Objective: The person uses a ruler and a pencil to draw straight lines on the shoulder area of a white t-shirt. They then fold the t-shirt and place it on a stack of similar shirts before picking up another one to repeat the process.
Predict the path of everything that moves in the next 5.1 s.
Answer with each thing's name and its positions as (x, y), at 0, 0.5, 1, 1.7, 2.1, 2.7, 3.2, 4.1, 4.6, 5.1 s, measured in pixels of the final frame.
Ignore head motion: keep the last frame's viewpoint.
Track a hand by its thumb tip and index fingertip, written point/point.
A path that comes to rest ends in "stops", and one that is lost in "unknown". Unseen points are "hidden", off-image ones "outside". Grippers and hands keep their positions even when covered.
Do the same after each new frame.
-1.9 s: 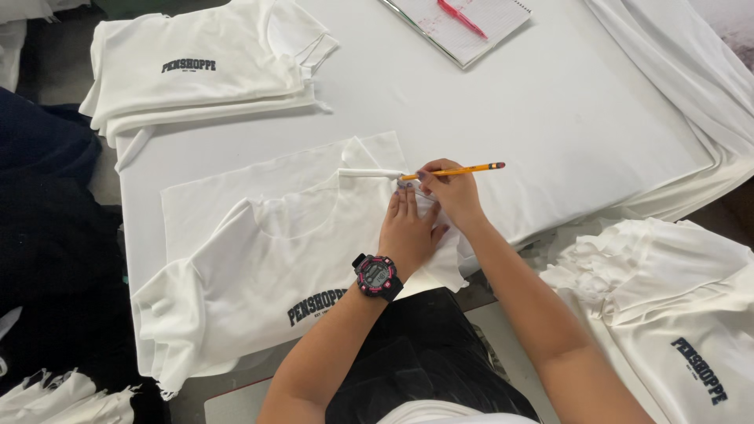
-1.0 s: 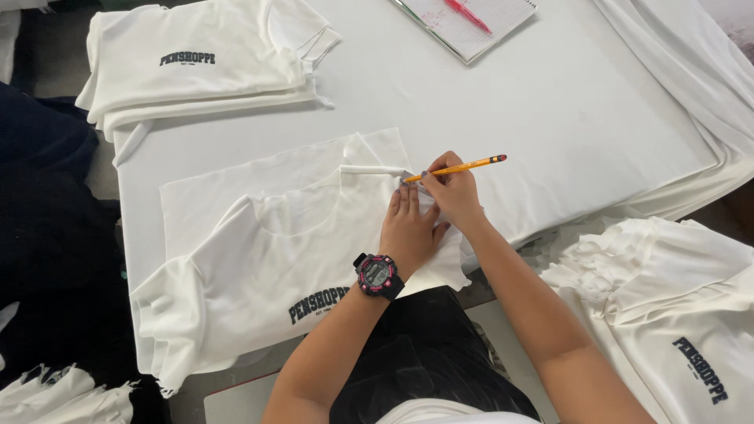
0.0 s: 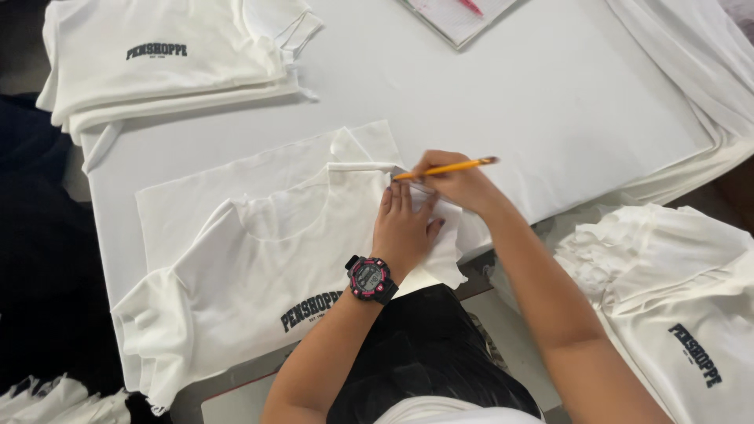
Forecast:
yellow pencil: (445, 168) (530, 190) (519, 201) (461, 205) (425, 192) (384, 216) stops
small metal ruler: (422, 186) (433, 191) (431, 191) (427, 183) (398, 148) (347, 179) stops
white Penshoppe t-shirt: (289, 266) (289, 266) (289, 266) (289, 266) (305, 261) (308, 261) (313, 256) (305, 260) stops
left hand: (447, 223)/(439, 195) (445, 226)/(437, 198) (445, 225)/(439, 195) (212, 230)/(211, 215) (184, 266)/(179, 272) (217, 283)/(212, 281) (209, 282)/(206, 283) (147, 260)/(153, 287) (174, 248)/(156, 260) (189, 241)/(172, 234)
right hand: (422, 190)/(415, 184) (481, 199)/(492, 201) (482, 222)/(477, 214) (448, 206)/(449, 194) (430, 190)/(425, 186) (372, 208)/(373, 209) stops

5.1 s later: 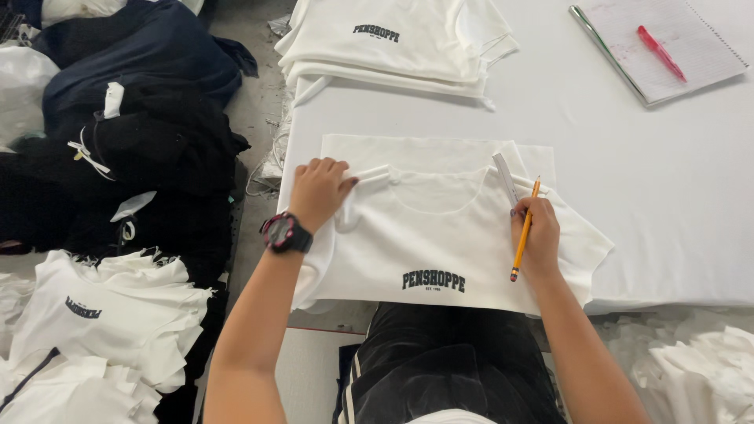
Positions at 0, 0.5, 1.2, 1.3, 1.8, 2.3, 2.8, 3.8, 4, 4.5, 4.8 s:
yellow pencil: (525, 228) (526, 228) (525, 228) (524, 226) (528, 227) (536, 218) (393, 199) (371, 206) (438, 179) (550, 238) (547, 234)
small metal ruler: (505, 181) (507, 181) (506, 183) (505, 181) (507, 181) (508, 177) (337, 203) (284, 218) stops
left hand: (359, 183)/(348, 173) (325, 198)/(301, 208) (374, 207)/(375, 177) (375, 207)/(374, 176) (339, 203)/(330, 167) (301, 210)/(301, 205) (276, 246)/(262, 232) (337, 234)/(311, 215) stops
right hand: (520, 219)/(521, 218) (518, 219)/(521, 218) (516, 216)/(519, 214) (517, 217)/(518, 214) (516, 217)/(519, 215) (515, 210)/(520, 204) (368, 205)/(365, 194) (360, 202)/(359, 196) (428, 171)/(432, 161) (530, 224)/(554, 228) (539, 227)/(559, 230)

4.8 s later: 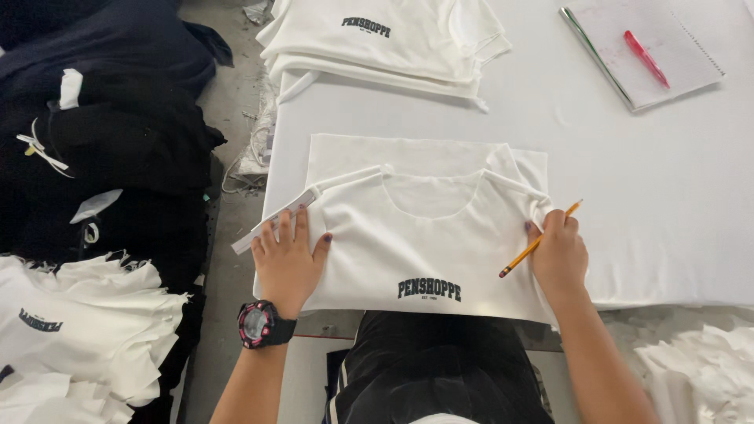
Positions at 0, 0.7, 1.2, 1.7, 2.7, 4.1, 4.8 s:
yellow pencil: (540, 239) (556, 243) (581, 233) (381, 231) (369, 229) (387, 227) (408, 191)
small metal ruler: (275, 221) (283, 225) (304, 223) (310, 227) (302, 230) (304, 224) (304, 223)
white Penshoppe t-shirt: (429, 244) (437, 243) (459, 243) (453, 249) stops
left hand: (331, 243)/(303, 218) (342, 245)/(311, 218) (362, 246)/(330, 218) (372, 248)/(341, 215) (369, 246)/(340, 216) stops
right hand: (531, 232)/(551, 235) (551, 235)/(559, 232) (568, 229)/(587, 227) (372, 224)/(364, 220) (362, 226)/(352, 219) (373, 218)/(364, 220) (363, 202)/(369, 198)

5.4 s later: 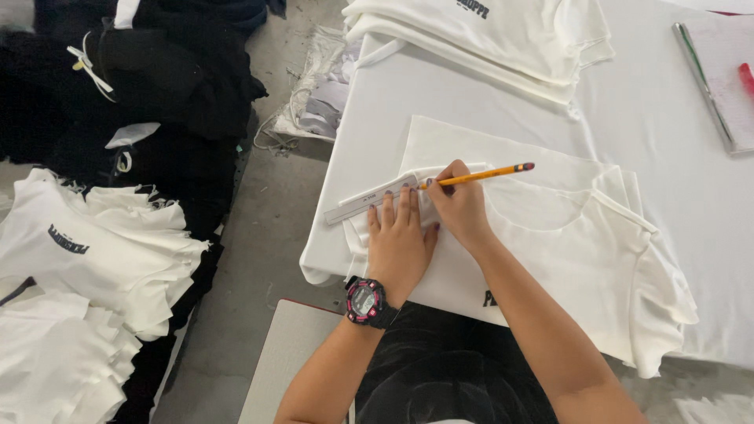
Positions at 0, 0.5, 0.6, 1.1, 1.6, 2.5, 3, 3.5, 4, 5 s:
yellow pencil: (477, 177) (474, 168) (470, 159) (414, 182) (383, 190) hidden hidden hidden outside outside
small metal ruler: (371, 198) (367, 203) (366, 203) (353, 211) (349, 211) (382, 208) (359, 215) (401, 252) outside outside
white Penshoppe t-shirt: (524, 259) (524, 259) (524, 259) (524, 259) (524, 259) (524, 259) (524, 259) (524, 259) (524, 259) (520, 232)
left hand: (436, 233)/(414, 200) (436, 234)/(414, 200) (436, 235)/(414, 200) (436, 234)/(414, 206) (428, 234)/(415, 210) (405, 207)/(414, 194) (382, 194)/(378, 190) (454, 239)/(455, 239) (555, 311)/(577, 278) (381, 183)/(351, 163)
right hand: (433, 189)/(441, 187) (435, 188)/(439, 186) (431, 185)/(438, 184) (370, 211)/(375, 202) (362, 214)/(365, 212) (584, 343)/(560, 327) unknown

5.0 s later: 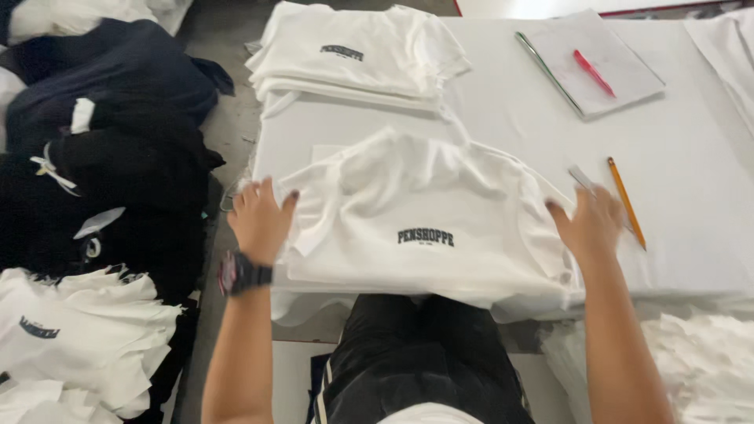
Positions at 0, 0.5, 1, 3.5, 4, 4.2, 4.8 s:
white Penshoppe t-shirt: (424, 218) (417, 218) (372, 316) (409, 91) stops
white Penshoppe t-shirt: (695, 375) (695, 375) (695, 375) (695, 375) (695, 375) outside outside
left hand: (299, 202)/(273, 191) (336, 250)/(325, 240) (248, 303)/(257, 290) unknown

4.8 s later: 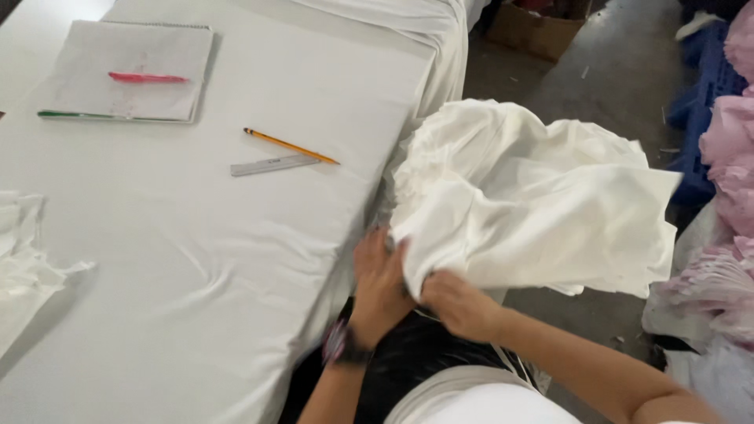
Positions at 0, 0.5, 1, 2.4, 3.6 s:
white Penshoppe t-shirt: (536, 224) (453, 287) (175, 422) (187, 411) outside
left hand: (423, 297)/(406, 254) (329, 355)/(318, 339) outside (280, 285)/(270, 273) (241, 312)/(210, 350)
right hand: (443, 300)/(434, 300) (490, 291)/(483, 285) (206, 247)/(180, 213) (369, 350)/(376, 356) (280, 327)/(279, 318)

